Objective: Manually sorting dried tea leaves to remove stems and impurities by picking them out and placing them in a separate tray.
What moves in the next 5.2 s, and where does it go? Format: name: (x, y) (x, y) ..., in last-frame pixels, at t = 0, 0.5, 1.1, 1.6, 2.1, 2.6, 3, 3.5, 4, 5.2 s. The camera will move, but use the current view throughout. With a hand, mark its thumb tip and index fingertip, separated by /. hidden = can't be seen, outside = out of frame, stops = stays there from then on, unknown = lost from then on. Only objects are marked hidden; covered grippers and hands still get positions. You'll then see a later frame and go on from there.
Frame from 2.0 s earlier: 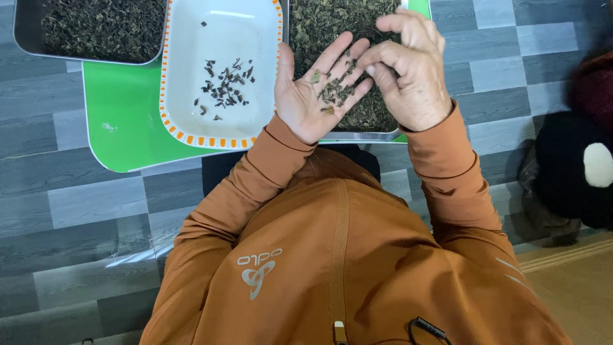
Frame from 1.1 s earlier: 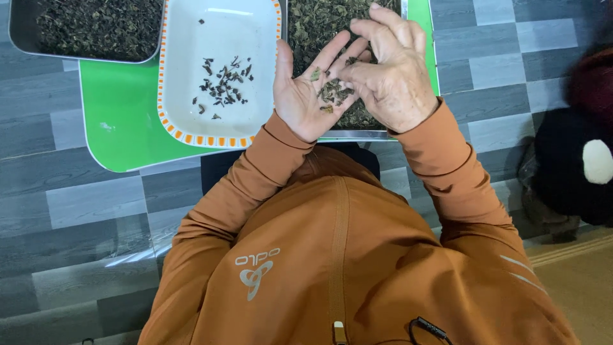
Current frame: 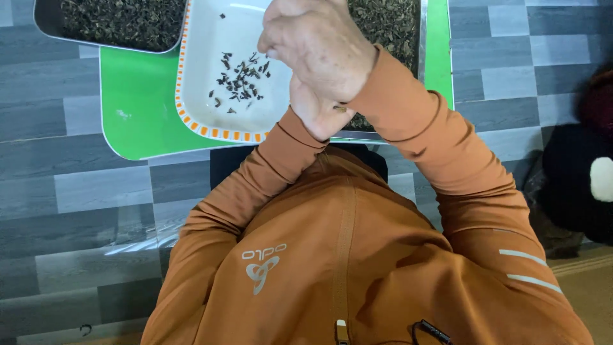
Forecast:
left hand: (297, 42)/(345, 31) (295, 43)/(366, 37) (293, 44)/(361, 37) (298, 47)/(363, 39) (300, 46)/(365, 39) (299, 45)/(365, 38) (301, 45)/(367, 39) (317, 38)/(377, 33) (374, 40)/(381, 13) (330, 63)/(330, 36)
right hand: (275, 37)/(272, 42) (357, 95)/(353, 93) (358, 102)/(352, 101) (396, 77)/(395, 69) (371, 70)/(378, 66) (379, 86)/(386, 82) (372, 80)/(376, 72) (382, 71)/(389, 69) (399, 88)/(406, 85) (315, 101)/(316, 40)

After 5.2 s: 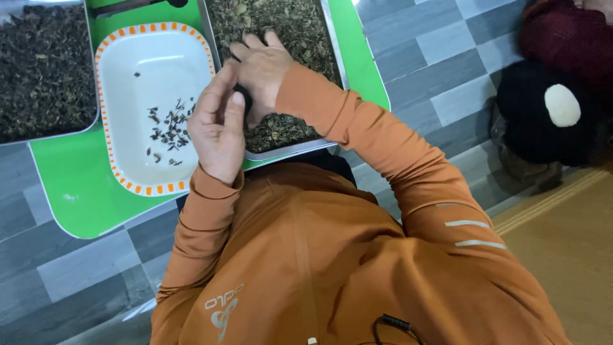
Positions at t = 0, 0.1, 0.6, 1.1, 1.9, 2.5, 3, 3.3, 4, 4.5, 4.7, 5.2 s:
handful of dried tea leaves: hidden hidden hidden hidden hidden hidden (264, 63) (276, 52) (269, 98) stops
left hand: (238, 95)/(229, 70) (238, 96)/(227, 70) (284, 135)/(286, 113) (289, 144)/(293, 125) (286, 145)/(293, 127) (286, 147)/(292, 128) (281, 138)/(286, 119) (238, 100)/(241, 74) (227, 80)/(267, 61) (226, 84)/(266, 60) stops
right hand: (250, 127)/(231, 70) (251, 122)/(241, 86) (273, 64)/(265, 58) (281, 43)/(284, 29) (250, 36)/(246, 31) (253, 25)/(254, 32) (268, 76)/(258, 60) (280, 60)/(271, 49) (276, 77)/(273, 75) (291, 81)/(281, 77) (296, 91)/(294, 85) (285, 107)/(284, 95)

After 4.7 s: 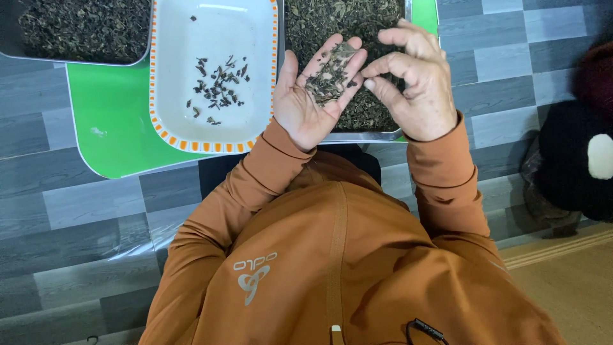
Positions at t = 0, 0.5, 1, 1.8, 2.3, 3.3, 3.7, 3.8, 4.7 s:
left hand: (290, 53)/(339, 37) (289, 53)/(341, 40) (288, 48)/(341, 38) (283, 46)/(340, 37) (283, 49)/(343, 38) (285, 46)/(347, 39) (285, 45)/(345, 43) (291, 47)/(326, 46) (285, 45)/(348, 35)
right hand: (364, 79)/(366, 71) (349, 93)/(353, 80) (353, 65)/(362, 60) (340, 68)/(347, 69) (340, 100)/(345, 94) (354, 89)/(360, 89) (344, 50)/(347, 54) (308, 31)/(309, 39) (351, 75)/(348, 73)

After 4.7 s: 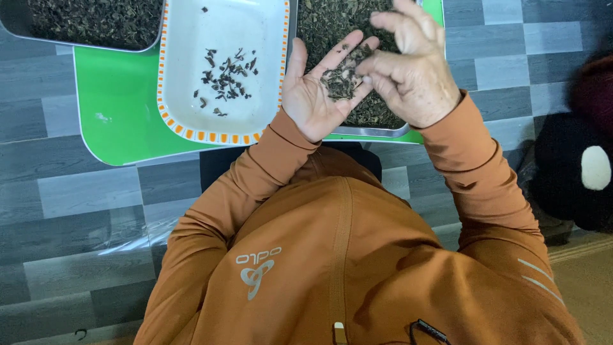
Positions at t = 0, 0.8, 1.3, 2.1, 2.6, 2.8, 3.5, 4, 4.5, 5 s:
handful of dried tea leaves: (342, 78) (332, 92) (341, 80) (336, 89) (337, 82) stops
left hand: (299, 40)/(360, 35) (293, 42)/(352, 46) (293, 41)/(355, 37) (301, 45)/(337, 40) (291, 42)/(356, 34) (293, 40)/(358, 34) (293, 41)/(359, 36) (290, 39)/(361, 32) (292, 39)/(366, 34) (289, 35)/(364, 28)
right hand: (362, 73)/(360, 71) (339, 78)/(342, 82) (360, 48)/(359, 40) (267, 40)/(265, 38) (374, 69)/(348, 70) (384, 67)/(376, 73) (376, 59)/(380, 60) (369, 69)/(366, 73) (367, 60)/(372, 56) (354, 89)/(359, 89)

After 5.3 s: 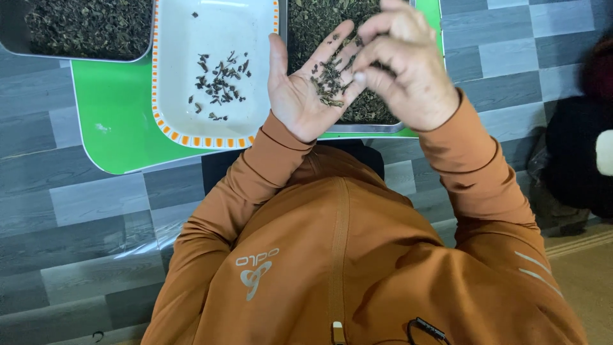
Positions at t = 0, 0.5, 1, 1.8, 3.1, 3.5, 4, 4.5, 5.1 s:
handful of dried tea leaves: (329, 80) (328, 79) (326, 86) (324, 84) (332, 76) (327, 80) (328, 84) (324, 94) (323, 92)
left hand: (274, 37)/(351, 24) (272, 42)/(347, 33) (280, 40)/(334, 23) (282, 38)/(348, 27) (278, 38)/(352, 25) (279, 38)/(354, 27) (279, 38)/(351, 27) (282, 40)/(343, 35) (283, 39)/(344, 37)
right hand: (351, 73)/(359, 66) (343, 24)/(332, 27) (284, 38)/(279, 37) (335, 66)/(339, 56) (369, 42)/(364, 50) (353, 63)/(351, 55) (354, 65)/(344, 76) (328, 79)/(322, 78) (331, 77)/(331, 80)

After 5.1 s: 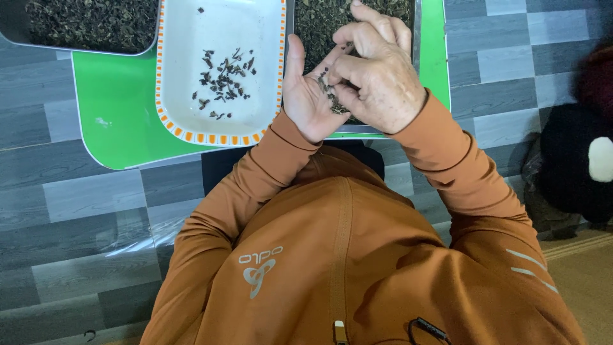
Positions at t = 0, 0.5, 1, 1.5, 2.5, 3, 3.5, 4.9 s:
handful of dried tea leaves: (330, 93) (340, 84) (341, 79) (338, 83) (334, 87) (333, 85) (333, 86) (334, 81)
left hand: (293, 39)/(354, 38) (293, 40)/(353, 31) (289, 40)/(359, 34) (289, 40)/(355, 28) stops

